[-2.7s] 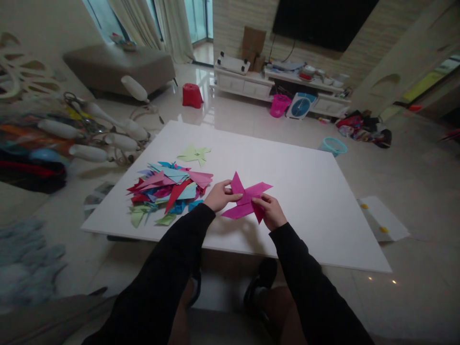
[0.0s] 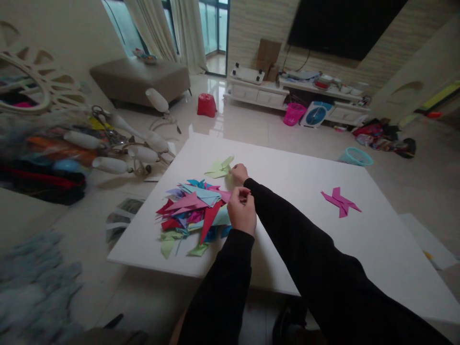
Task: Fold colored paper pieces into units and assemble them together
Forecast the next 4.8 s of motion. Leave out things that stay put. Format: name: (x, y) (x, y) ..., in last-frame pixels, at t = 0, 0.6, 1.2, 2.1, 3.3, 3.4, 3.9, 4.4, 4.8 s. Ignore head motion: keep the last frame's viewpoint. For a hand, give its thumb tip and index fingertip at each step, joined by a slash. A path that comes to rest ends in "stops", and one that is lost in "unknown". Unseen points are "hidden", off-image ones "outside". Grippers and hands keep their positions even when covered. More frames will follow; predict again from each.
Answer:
light green paper pinwheel: (221, 169) (328, 232) (320, 234) (334, 230) (336, 230) (336, 231) (337, 234) (335, 235) (345, 233)
left hand: (248, 195)/(249, 193) (289, 212)/(287, 216) (317, 233)/(299, 216) (329, 233)/(317, 231) (331, 230)/(318, 232) (336, 234)/(321, 234) (334, 232)/(321, 233) (333, 229)/(320, 236) (311, 227)/(316, 239)
right hand: (230, 172)/(230, 172) (341, 239)/(345, 239) (335, 243)/(333, 237) (329, 233)/(324, 225) (332, 226)/(324, 221) (331, 226)/(324, 223) (334, 229)/(327, 225) (332, 231)/(326, 225) (344, 225)/(338, 221)

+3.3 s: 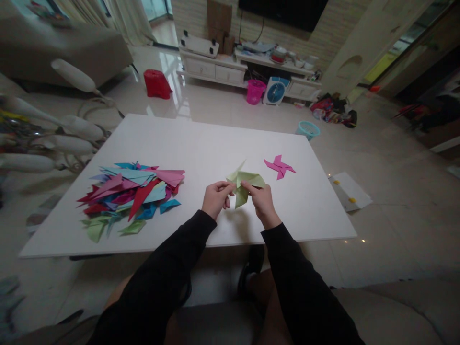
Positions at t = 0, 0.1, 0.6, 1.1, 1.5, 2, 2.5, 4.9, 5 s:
light green paper pinwheel: (242, 184) (242, 184) (241, 186) (240, 187) (249, 185) (232, 184) (220, 183) (288, 165) (288, 165)
left hand: (237, 184)/(233, 189) (240, 186)/(236, 190) (240, 186)/(236, 190) (239, 183)/(235, 192) (229, 187)/(234, 196) (239, 186)/(232, 181) (226, 182)/(220, 178) (264, 177)/(266, 162) (243, 182)/(240, 169)
right hand: (242, 182)/(243, 180) (241, 182)/(242, 182) (239, 183)/(241, 182) (238, 185)/(240, 182) (249, 178)/(251, 177) (239, 182)/(241, 182) (243, 184)/(243, 184) (217, 250)/(216, 245) (220, 249)/(214, 244)

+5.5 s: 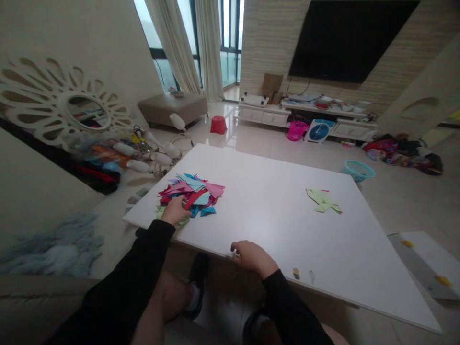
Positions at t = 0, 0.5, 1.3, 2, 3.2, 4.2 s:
red folded paper plane: (193, 198) (196, 195) (274, 195) (274, 194) (268, 193) (272, 189)
left hand: (189, 212)/(187, 204) (196, 200)/(197, 194) (256, 206)/(248, 200) (264, 198)/(262, 198) (265, 202)/(263, 200) (266, 210)/(262, 205)
right hand: (237, 258)/(230, 252) (232, 255)/(228, 249) (266, 202)/(271, 198) (265, 199)/(264, 200) (269, 200)/(270, 205) (267, 199)/(268, 202)

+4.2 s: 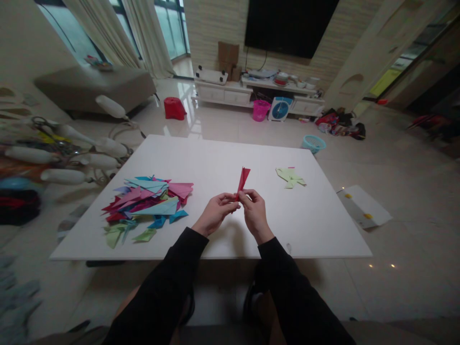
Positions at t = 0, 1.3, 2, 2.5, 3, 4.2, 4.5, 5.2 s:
red folded paper plane: (244, 180) (250, 179) (249, 187) (238, 189) (232, 168) (231, 171) stops
light blue folded paper plane: (151, 186) (151, 186) (151, 186) (151, 186) (151, 186) (156, 181) (212, 182) (225, 189)
left hand: (240, 205)/(236, 199) (242, 199)/(237, 194) (234, 207)/(232, 203) (219, 200)/(218, 204) (211, 192)/(214, 191) (174, 178)/(174, 177) (195, 184)/(194, 184) (225, 188)/(223, 184)
right hand: (239, 193)/(242, 195) (246, 190)/(247, 193) (239, 193)/(243, 194) (228, 202)/(225, 193) (229, 167)/(227, 171) (166, 175)/(165, 177) (221, 184)/(225, 187) (230, 198)/(231, 199)

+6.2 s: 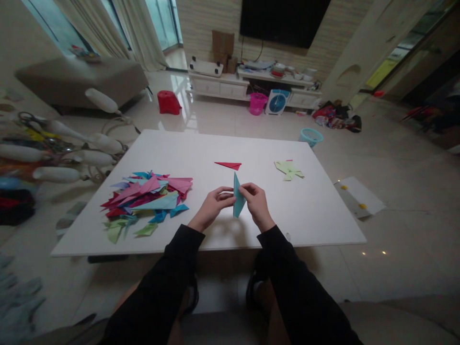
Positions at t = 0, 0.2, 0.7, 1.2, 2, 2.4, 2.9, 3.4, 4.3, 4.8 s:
left hand: (238, 198)/(235, 190) (235, 194)/(235, 187) (237, 190)/(236, 188) (237, 198)/(232, 189) (235, 191)/(234, 190) (227, 186)/(226, 189) (230, 189)/(229, 190) (235, 188)/(234, 191) (236, 193)/(232, 185) (231, 191)/(231, 187)

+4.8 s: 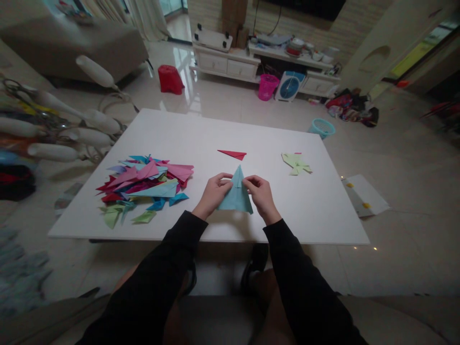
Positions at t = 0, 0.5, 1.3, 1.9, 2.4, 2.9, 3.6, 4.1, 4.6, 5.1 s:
light blue folded paper plane: (236, 193) (240, 194) (237, 196) (239, 193) (235, 166) (242, 153) (235, 153) stops
left hand: (235, 184)/(235, 180) (239, 189)/(237, 186) (237, 186)/(232, 183) (233, 184)/(227, 182) (218, 162)/(211, 162) (231, 150)/(229, 149) (239, 164)/(236, 153) (138, 171)/(134, 166) unknown
right hand: (242, 180)/(243, 183) (240, 187)/(242, 186) (235, 183)/(235, 185) (242, 188)/(240, 187) (248, 202)/(245, 204) (241, 213)/(237, 209) (235, 219)/(231, 214) (235, 221)/(231, 216) (235, 222)/(231, 216) (250, 187)/(247, 192)

